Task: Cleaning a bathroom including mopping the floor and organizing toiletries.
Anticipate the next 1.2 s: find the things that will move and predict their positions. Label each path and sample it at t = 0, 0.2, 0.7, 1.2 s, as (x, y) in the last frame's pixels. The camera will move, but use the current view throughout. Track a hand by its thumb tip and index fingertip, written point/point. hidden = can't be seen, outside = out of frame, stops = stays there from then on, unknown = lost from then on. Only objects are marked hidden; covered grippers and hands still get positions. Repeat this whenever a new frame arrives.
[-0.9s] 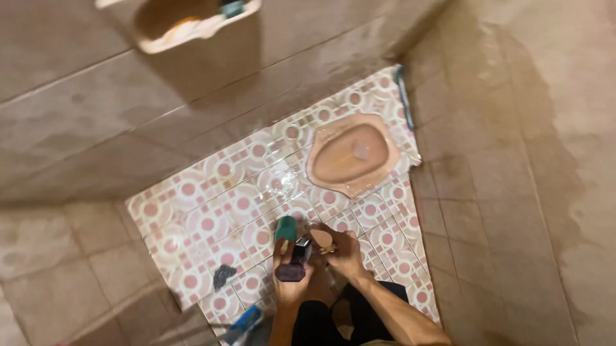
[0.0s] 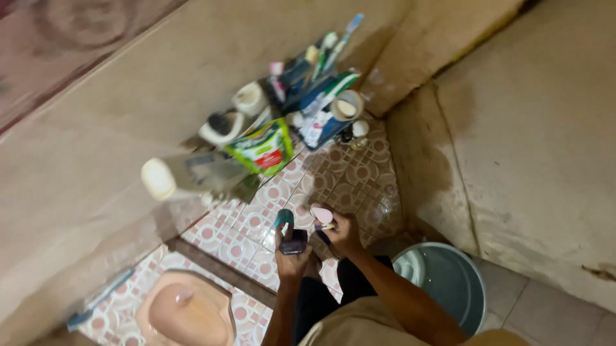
teal bottle: (284, 221) (313, 194) (334, 155) (330, 134)
dark purple perfume bottle: (294, 243) (317, 214) (337, 169) (332, 146)
pink teardrop-shaped bottle: (321, 215) (354, 202) (369, 174) (342, 148)
left hand: (310, 243)/(289, 224) (332, 220)/(312, 194) (345, 173)/(335, 155) (338, 148)/(334, 138)
right hand: (316, 225)/(317, 212) (348, 211)/(351, 200) (364, 175)/(372, 167) (342, 151)/(348, 143)

